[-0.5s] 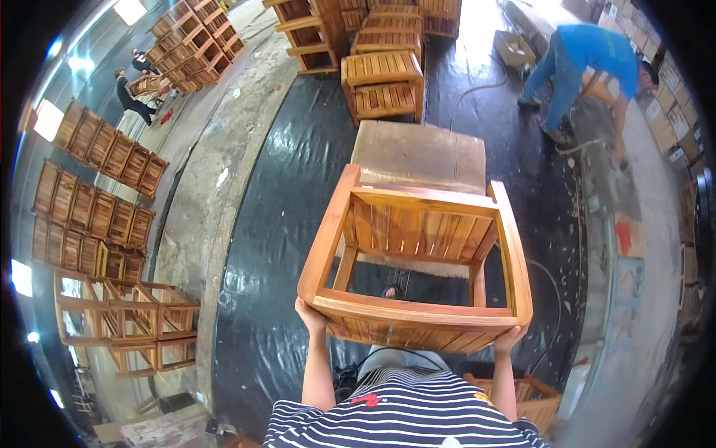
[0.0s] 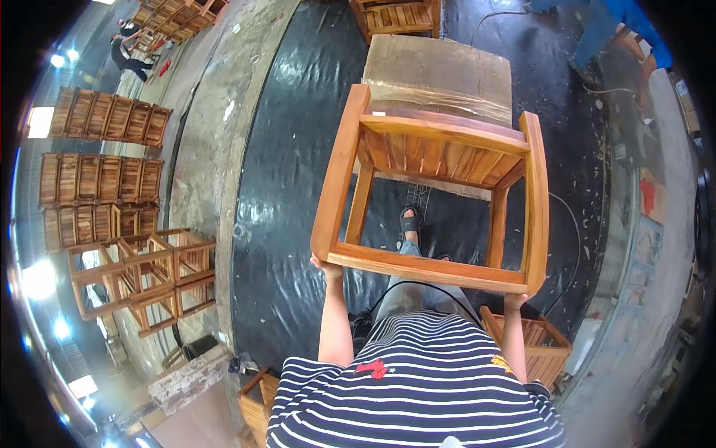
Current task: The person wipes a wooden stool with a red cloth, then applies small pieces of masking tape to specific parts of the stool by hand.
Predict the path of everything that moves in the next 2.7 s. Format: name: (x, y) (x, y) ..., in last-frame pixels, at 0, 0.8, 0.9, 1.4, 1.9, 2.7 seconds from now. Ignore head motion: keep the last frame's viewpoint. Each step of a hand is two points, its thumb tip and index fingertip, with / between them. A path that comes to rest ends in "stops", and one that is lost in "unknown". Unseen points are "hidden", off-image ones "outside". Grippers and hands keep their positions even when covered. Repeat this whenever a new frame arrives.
slatted wooden stool: (431, 204) (458, 178) (463, 176) (521, 149) (631, 153) (606, 170)
left hand: (304, 262)/(322, 234) (288, 189)/(306, 171) (287, 186)/(305, 167) (320, 96)/(358, 93) (564, 58)/(565, 68) (580, 126)/(575, 137)
right hand: (526, 313)/(533, 295) (551, 229)/(564, 214) (553, 226)/(567, 212) (599, 197)/(606, 192) (666, 221)/(661, 217) (634, 197)/(629, 199)

